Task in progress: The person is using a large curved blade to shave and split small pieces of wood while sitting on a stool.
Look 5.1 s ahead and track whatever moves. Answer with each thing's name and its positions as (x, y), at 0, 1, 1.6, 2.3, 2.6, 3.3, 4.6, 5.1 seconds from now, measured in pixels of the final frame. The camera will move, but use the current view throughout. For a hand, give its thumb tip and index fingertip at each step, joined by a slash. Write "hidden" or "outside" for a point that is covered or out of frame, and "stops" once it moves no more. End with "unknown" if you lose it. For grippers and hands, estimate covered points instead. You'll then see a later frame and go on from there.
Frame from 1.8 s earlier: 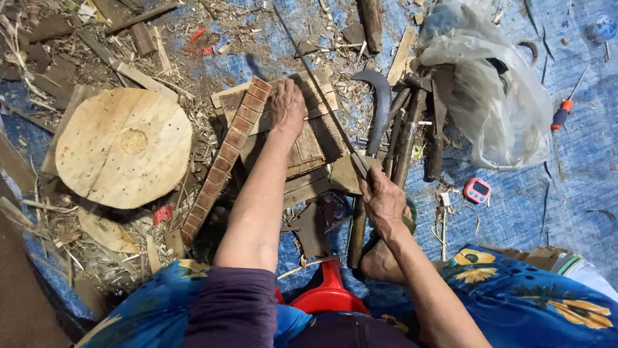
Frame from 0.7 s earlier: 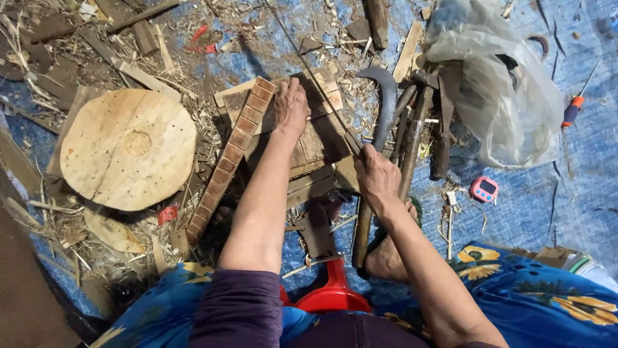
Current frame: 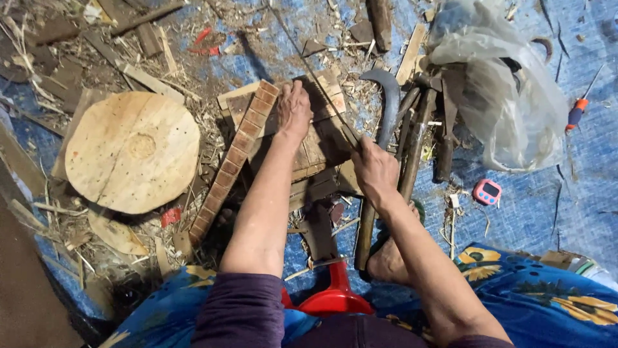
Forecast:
hand saw with wooden handle: (324, 95) (310, 79) (308, 73) (310, 73) (316, 85) (341, 80) (313, 83) (320, 102)
left hand: (311, 112)/(300, 93) (304, 109)/(299, 97) (309, 114)/(299, 98) (309, 113)/(299, 96) (309, 114)/(299, 96) (306, 100)/(299, 88) (293, 88)/(291, 90) (295, 91)/(293, 90)
right hand: (354, 154)/(362, 153) (342, 142)/(350, 137) (340, 139)/(345, 134) (342, 136)/(348, 134) (344, 151)/(353, 148) (373, 157)/(378, 151) (347, 156)/(341, 129) (354, 171)/(349, 145)

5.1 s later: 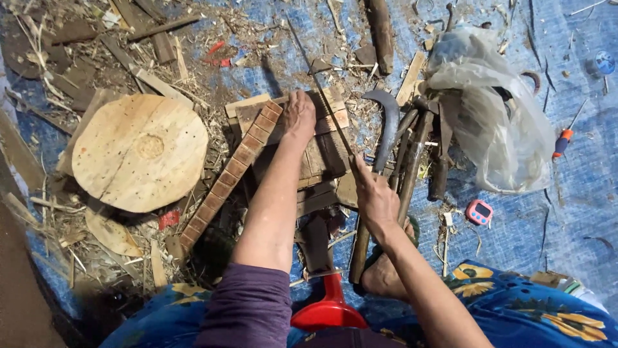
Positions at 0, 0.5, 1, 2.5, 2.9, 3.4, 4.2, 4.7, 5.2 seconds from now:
hand saw with wooden handle: (331, 114) (326, 98) (325, 95) (326, 99) (324, 98) (339, 111) (358, 106) (341, 119) (332, 105)
left hand: (305, 104)/(303, 103) (309, 108)/(305, 102) (306, 113)/(301, 101) (315, 123)/(305, 99) (313, 122)/(304, 99) (311, 121)/(304, 100) (313, 126)/(313, 113) (312, 125)/(305, 105) (319, 125)/(311, 110)
right hand: (360, 182)/(357, 157) (352, 163)/(351, 137) (351, 165)/(349, 140) (354, 164)/(345, 138) (355, 164)/(347, 137) (368, 179)/(364, 153) (381, 184)/(389, 164) (370, 192)/(370, 165) (363, 169)/(359, 144)

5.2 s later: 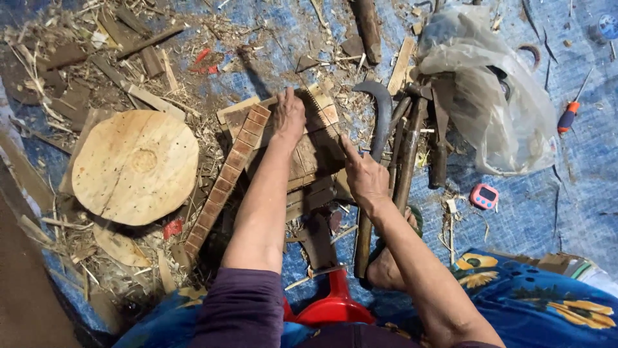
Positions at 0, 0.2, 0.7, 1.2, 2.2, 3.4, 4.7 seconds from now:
hand saw with wooden handle: (313, 100) (321, 117) (314, 102) (304, 86) (320, 115) stops
left hand: (305, 121)/(295, 106) (299, 113)/(294, 105) (296, 106)/(292, 95) (296, 107)/(290, 94) (296, 109)/(293, 96) (298, 111)/(294, 98) (303, 116)/(295, 102)
right hand: (351, 162)/(343, 136) (360, 181)/(354, 155) (353, 164)/(344, 140) (346, 149)/(337, 124) (359, 178)/(352, 154) (358, 174)/(350, 149) (362, 178)/(353, 155)

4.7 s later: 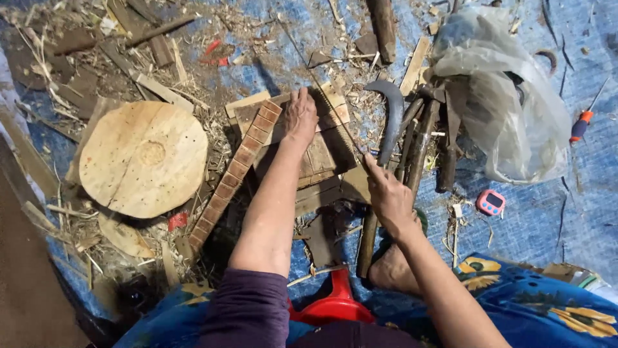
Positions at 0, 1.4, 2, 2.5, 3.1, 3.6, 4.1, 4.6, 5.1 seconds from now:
hand saw with wooden handle: (335, 113) (360, 110) (339, 119) (322, 98) (330, 106) (339, 125) (337, 123) (325, 97) (322, 97)
left hand: (315, 115)/(308, 101) (312, 109)/(306, 98) (309, 102)/(304, 94) (308, 105)/(299, 91) (310, 103)/(306, 100) (306, 104)/(302, 96) (306, 98)/(303, 99) (307, 105)/(305, 100) (306, 109)/(301, 96)
right hand: (373, 181)/(365, 158) (394, 192)/(397, 168) (371, 187)/(369, 160) (357, 163)/(349, 138) (360, 170)/(351, 139) (370, 187)/(365, 161) (367, 183)/(362, 156) (354, 159)/(347, 135) (356, 161)/(347, 133)

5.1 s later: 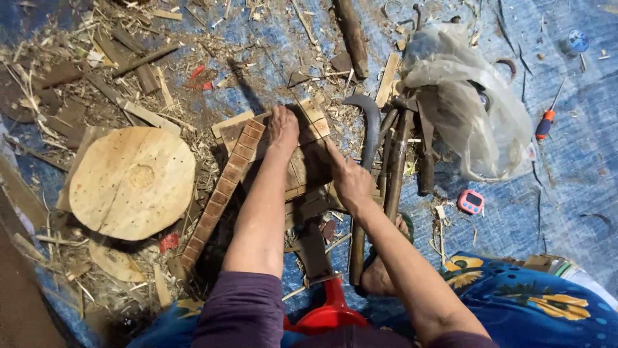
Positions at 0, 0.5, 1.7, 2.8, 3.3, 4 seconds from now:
hand saw with wooden handle: (302, 111) (404, 109) (385, 119) stops
dark angular wood offcut: (313, 251) (313, 251) (313, 251) (305, 236) (289, 176) (284, 157)
small dark red sandpaper scrap: hidden hidden hidden (350, 172) (353, 146) (340, 134)
left hand: (288, 124)/(283, 112) (300, 141)/(289, 122) (316, 253)/(305, 229) (313, 232)/(303, 227) (279, 168)/(276, 177) (266, 157)/(266, 164)
right hand: (338, 169)/(327, 143) (403, 149)/(411, 142) (327, 239)/(323, 232) (347, 179)/(349, 180) (351, 149)/(355, 148) (351, 157)/(354, 160)

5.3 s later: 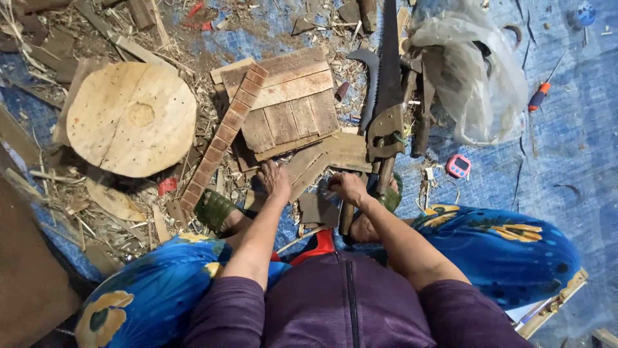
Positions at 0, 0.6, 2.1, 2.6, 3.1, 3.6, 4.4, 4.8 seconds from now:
hand saw with wooden handle: (389, 77) (389, 77) (389, 77) (389, 77) (391, 82) (414, 77) (421, 79) (421, 79)
large curved blade with long handle: (364, 124) (364, 124) (364, 124) (364, 124) (364, 124) (364, 124) (364, 124) (384, 135)
short grey-brown wood slat: (306, 175) (312, 171) (340, 132) (295, 95) (289, 91) (290, 81) (283, 80) (284, 76)
small dark red sandpaper scrap: hidden (345, 187) (380, 122) (341, 173) (342, 167) (342, 167) hidden hidden
left hand: (284, 176)/(280, 167) (305, 183)/(298, 166) (328, 148)/(318, 140) (286, 104)/(280, 86) (287, 96)/(283, 87) (290, 89)/(291, 82) (280, 85)/(277, 77) (276, 84)/(271, 75)
right hand: (330, 188)/(329, 185) (335, 187)/(336, 181) (358, 107)/(360, 105) (329, 166)/(336, 154) (395, 138)/(405, 131) (413, 125)/(427, 115) (323, 172)/(328, 165) (353, 151)/(359, 151)

